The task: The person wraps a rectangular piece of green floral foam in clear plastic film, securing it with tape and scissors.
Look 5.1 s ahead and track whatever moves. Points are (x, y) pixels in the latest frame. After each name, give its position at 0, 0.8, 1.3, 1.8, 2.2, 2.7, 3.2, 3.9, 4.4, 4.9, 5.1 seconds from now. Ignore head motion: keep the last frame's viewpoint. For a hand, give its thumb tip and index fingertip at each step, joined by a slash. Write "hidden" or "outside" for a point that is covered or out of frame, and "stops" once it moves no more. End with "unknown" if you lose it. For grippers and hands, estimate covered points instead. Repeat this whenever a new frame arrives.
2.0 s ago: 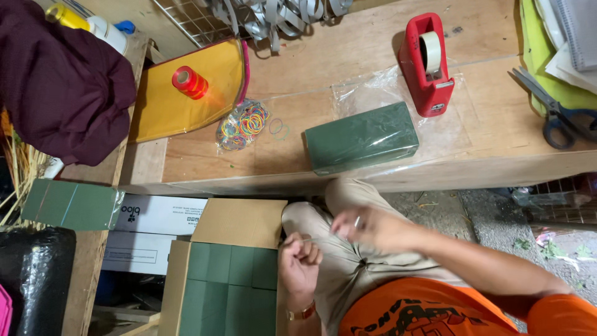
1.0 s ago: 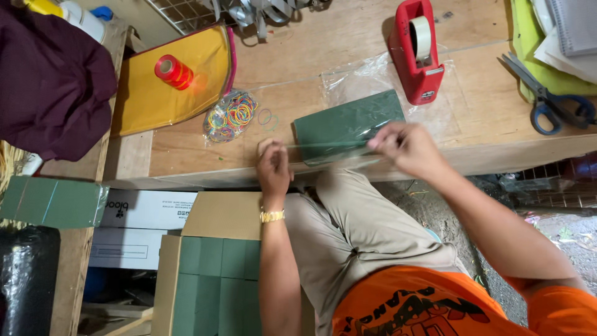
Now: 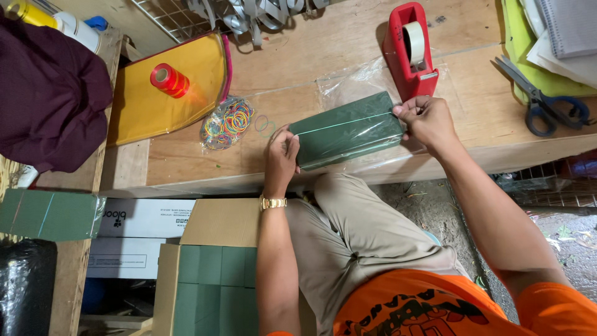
green foam block wrapped in clear film: (345, 130) (345, 133) (349, 134) (362, 135) (351, 139) (360, 138) (352, 137) (347, 137) (334, 142) (297, 90) (286, 88)
green rubber band: (343, 123) (334, 116) (342, 118) (383, 108) hidden hidden hidden (404, 136) (380, 145) (275, 107) (254, 96)
left hand: (294, 137)/(296, 146) (285, 123)/(288, 128) (296, 131)/(295, 131) (372, 118)/(371, 113) (377, 104)/(378, 107) (372, 88)/(384, 87) (379, 90)/(379, 90) (388, 150)/(381, 92) (390, 151)/(386, 99) (351, 101)/(315, 76) (339, 96)/(313, 70)
right hand: (395, 109)/(398, 113) (390, 106)/(392, 113) (390, 106)/(392, 113) (390, 106)/(392, 113) (390, 108)/(389, 116) (390, 107)/(387, 115) (391, 112)/(387, 118) (406, 130)/(406, 117) (440, 150)/(436, 144) (422, 155)/(417, 149) (421, 154)/(416, 150)

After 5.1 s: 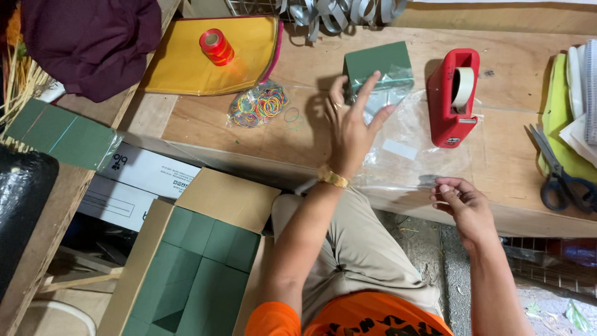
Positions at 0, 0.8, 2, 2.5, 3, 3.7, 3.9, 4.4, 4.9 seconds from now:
green foam block wrapped in clear film: (379, 82) (379, 82) (379, 82) (379, 82) (362, 87) (368, 87) (366, 85) (355, 90) (354, 108)
green rubber band: hidden hidden (379, 171) (357, 72) (358, 48) (368, 82) (368, 82) hidden hidden
pale pink rubber band: hidden hidden (289, 117) hidden hidden hidden hidden (283, 119) (253, 126)
left hand: (391, 108)/(375, 76) (290, 125)/(291, 123) (370, 179)/(370, 181) (320, 82)/(315, 95) (318, 54)/(316, 63) (322, 69)/(328, 66) (294, 112)/(293, 110) (285, 116)/(284, 116) (259, 127)/(253, 122)
right hand: (442, 188)/(438, 182) (441, 187)/(436, 181) (390, 159)/(394, 165) (399, 57)/(402, 52) (393, 37)/(394, 41) (401, 56)/(392, 51) (393, 102)/(398, 70) (360, 135)/(377, 95) (357, 119)/(323, 60)

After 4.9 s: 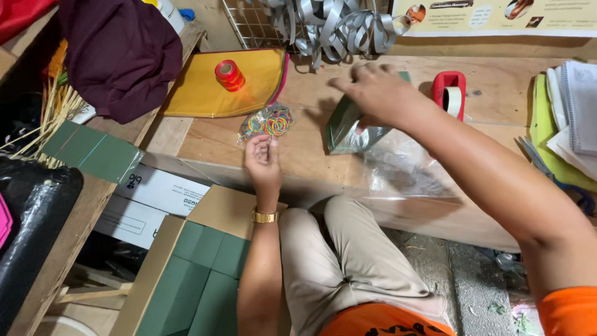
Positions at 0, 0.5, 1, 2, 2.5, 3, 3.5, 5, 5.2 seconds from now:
green foam block wrapped in clear film: (359, 123) (342, 139) (340, 138) (341, 125) (341, 125) (342, 133) (344, 132) (179, 161) (87, 175)
pale pink rubber band: (267, 142) (295, 151) (297, 145) (341, 122) (338, 99) (343, 138) (345, 139) hidden hidden
left hand: (273, 142)/(268, 138) (292, 151)/(288, 140) (294, 142)/(292, 136) (311, 127)/(314, 133) (307, 108)/(304, 110) (301, 106)/(298, 109) (312, 119)/(313, 114) (175, 211)/(178, 219) (67, 184)/(81, 172)
right hand: (362, 133)/(331, 82) (317, 155)/(301, 110) (309, 113)/(305, 99) (360, 116)/(362, 118) (365, 87)/(365, 90) (364, 81)/(363, 83) (371, 107)/(368, 114) (376, 209)/(376, 205) (377, 210)/(376, 206)

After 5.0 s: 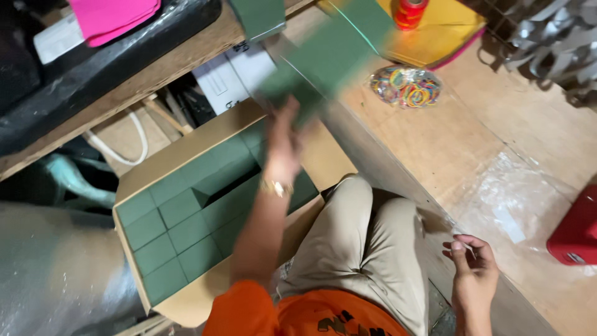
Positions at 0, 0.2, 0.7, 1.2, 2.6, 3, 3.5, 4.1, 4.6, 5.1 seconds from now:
green foam block wrapped in clear film: (326, 58) (249, 8) (267, 5) stops
green floral foam block: (235, 154) hidden hidden hidden (234, 158) (227, 132) (452, 165) (473, 166) stops
red tape dispenser: (576, 229) (576, 229) (576, 229) (576, 229) (576, 229) (576, 229) (576, 229) outside outside outside
clear plastic film sheet: hidden hidden (511, 219) (511, 219) (511, 219) (511, 219) (511, 219) (511, 219) (504, 218) (544, 230)
left hand: (293, 103)/(288, 110) (242, 4)/(244, 2) (259, 133)/(256, 132) (240, 174)/(223, 167) (242, 170)/(225, 142) (226, 157)/(196, 116) (424, 150)/(400, 143) (458, 254)/(476, 239) (463, 242)/(458, 239) (512, 196)/(507, 202)
right hand: (456, 244)/(459, 240) (458, 245)/(459, 242) (448, 253)/(450, 249) (429, 244)/(431, 239) (442, 252)/(444, 247) (439, 256)/(442, 250) (544, 277)/(552, 273) (569, 231)/outside (578, 229)/outside outside

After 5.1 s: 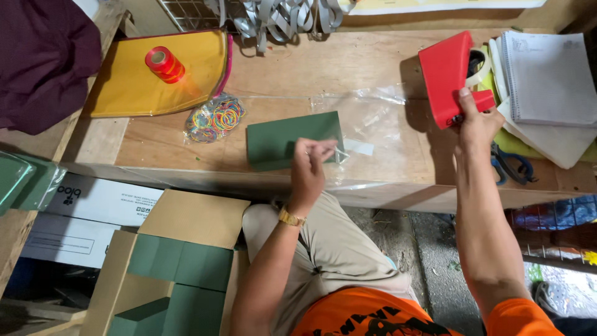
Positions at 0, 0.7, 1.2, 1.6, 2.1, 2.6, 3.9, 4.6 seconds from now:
green floral foam block: (293, 140) (293, 140) (293, 140) (297, 141) (303, 128) (333, 143) stops
red tape dispenser: (454, 79) (411, 107) stops
clear plastic film sheet: (368, 135) (342, 166) (306, 154) (427, 140) (467, 87) (333, 140) (346, 151) (346, 145)
left hand: (317, 145)/(323, 148) (294, 158)/(300, 146) (256, 136)/(251, 140) (278, 169)/(274, 121) (319, 165)/(300, 148) (279, 166)/(288, 153) (312, 179)/(310, 173) (304, 176)/(303, 182)
right hand: (463, 89)/(469, 95) (394, 151)/(387, 140) (349, 181)/(347, 175) (463, 141)/(470, 146) (453, 135)/(455, 131) (357, 142)/(355, 140) (387, 153)/(391, 140) (389, 144)/(395, 130)

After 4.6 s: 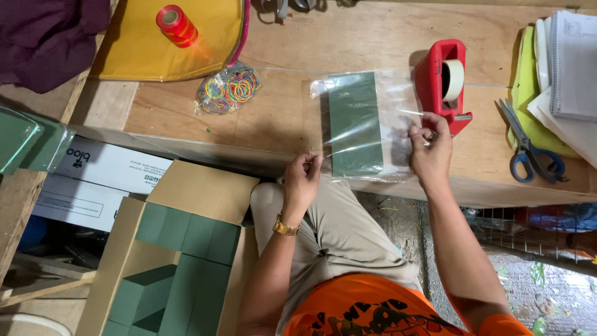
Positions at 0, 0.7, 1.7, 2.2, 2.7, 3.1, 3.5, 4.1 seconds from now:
left hand: (321, 157)/(318, 162) (301, 159)/(306, 156) (333, 131)/(337, 106) (324, 157)/(325, 166) (351, 155)/(351, 143) (427, 226)/(434, 204) (396, 176)/(400, 153) (379, 137)/(371, 108)
right hand: (415, 128)/(423, 114) (402, 152)/(410, 124) (403, 128)/(402, 128) (408, 149)/(430, 120) (416, 154)/(422, 132) stops

